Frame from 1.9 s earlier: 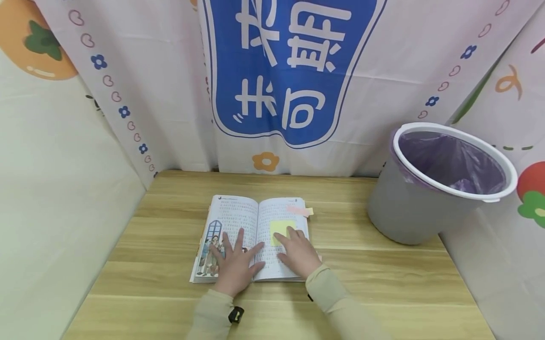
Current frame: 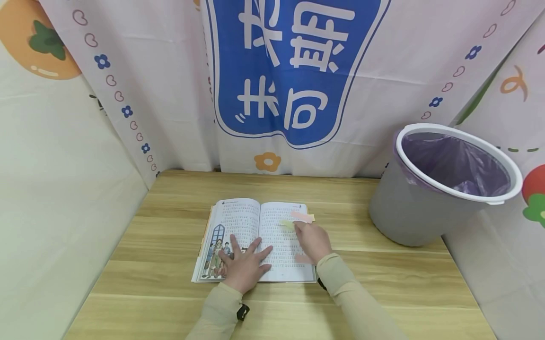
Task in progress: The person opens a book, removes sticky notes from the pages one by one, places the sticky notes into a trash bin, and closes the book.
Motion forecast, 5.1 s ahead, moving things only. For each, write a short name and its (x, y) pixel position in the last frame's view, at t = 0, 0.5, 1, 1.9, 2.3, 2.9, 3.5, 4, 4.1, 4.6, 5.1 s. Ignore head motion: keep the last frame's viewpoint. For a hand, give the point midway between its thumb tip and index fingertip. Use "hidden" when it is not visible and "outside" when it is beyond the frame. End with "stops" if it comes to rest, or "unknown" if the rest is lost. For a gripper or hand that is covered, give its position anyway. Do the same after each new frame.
yellow square sticky note: (289, 225) (301, 217) (332, 202) (455, 148) (456, 149) (432, 164) hidden hidden hidden hidden hidden
right hand: (286, 225) (300, 215) (330, 205) (452, 154) (459, 156) (431, 163) (433, 155) (384, 166) (365, 177) (315, 216) (302, 219)

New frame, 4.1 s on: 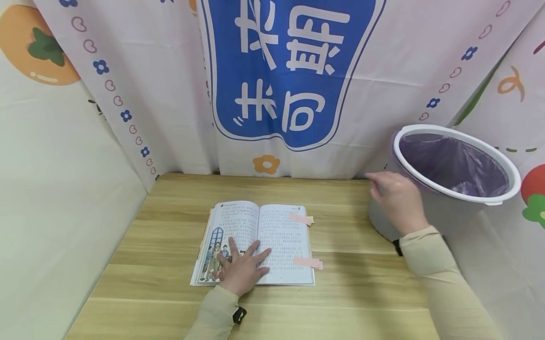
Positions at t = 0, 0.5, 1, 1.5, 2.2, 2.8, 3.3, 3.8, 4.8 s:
pink sticky strip: (301, 219) (301, 219) (300, 218) (298, 218) (299, 216) (306, 210) (324, 199) (341, 180) (436, 148)
right hand: (362, 179) (313, 218) (301, 221) (296, 220) (295, 217) (304, 212) (319, 202) (340, 182) (439, 150)

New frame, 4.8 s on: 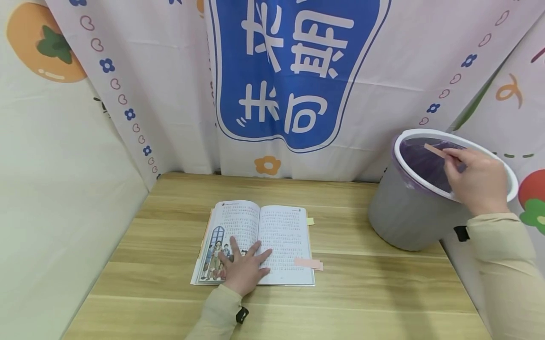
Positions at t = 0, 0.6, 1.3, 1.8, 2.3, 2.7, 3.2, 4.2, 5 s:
pink sticky strip: (437, 151) (444, 173) hidden hidden hidden hidden hidden hidden hidden
pink sticky strip: (307, 263) (307, 263) (307, 263) (307, 263) (307, 263) (307, 263) (304, 261) (304, 261) (312, 244)
right hand: (440, 154) (442, 171) (440, 169) (428, 163) (337, 224) (309, 258) (302, 262) (302, 261) (312, 248)

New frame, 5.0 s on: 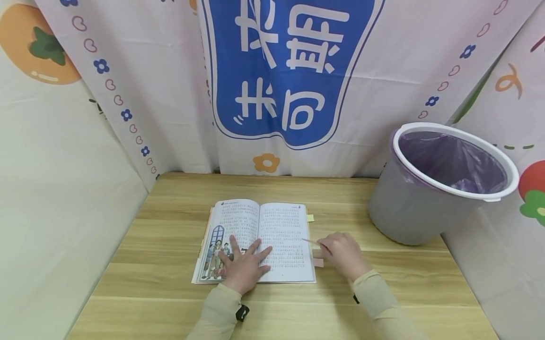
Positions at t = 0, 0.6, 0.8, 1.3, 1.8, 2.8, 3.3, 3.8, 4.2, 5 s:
pink sticky strip: (312, 242) (351, 207) (366, 188) (411, 150) (433, 144) hidden hidden hidden hidden hidden
right hand: (312, 245) (347, 209) (367, 192) (414, 156) (439, 151) (442, 162) (425, 160) (341, 217) (312, 244) (300, 236)

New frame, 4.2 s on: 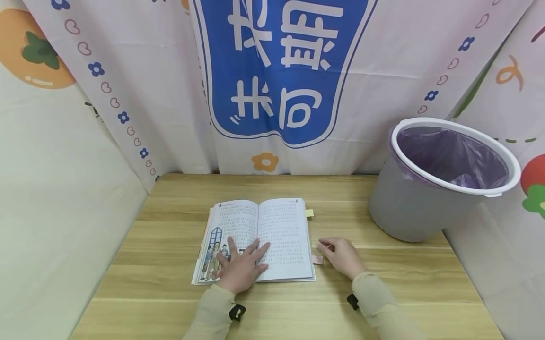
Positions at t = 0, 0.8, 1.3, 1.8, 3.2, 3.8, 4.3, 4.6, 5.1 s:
open paperback book: (257, 241) (256, 240) (257, 240) (272, 241) stops
pink sticky strip: (318, 260) (317, 254) (315, 252) (322, 247) (321, 263) stops
right hand: (311, 243) (299, 235) (296, 234) (303, 229) (315, 244) (286, 244) (288, 239) (294, 234) (302, 229)

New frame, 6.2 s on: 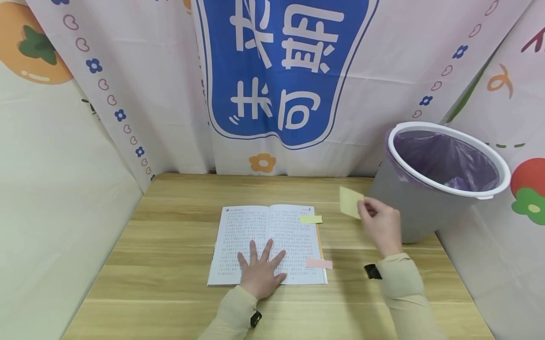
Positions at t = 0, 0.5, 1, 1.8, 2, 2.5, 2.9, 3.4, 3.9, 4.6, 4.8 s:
yellow square sticky note: (352, 202) (422, 159) (454, 139) (432, 153) (424, 163) hidden hidden hidden hidden hidden hidden
right hand: (352, 201) (424, 159) (457, 141) (434, 151) (432, 156) (434, 152) (417, 146) (370, 181) (336, 223) (314, 260) (313, 263)

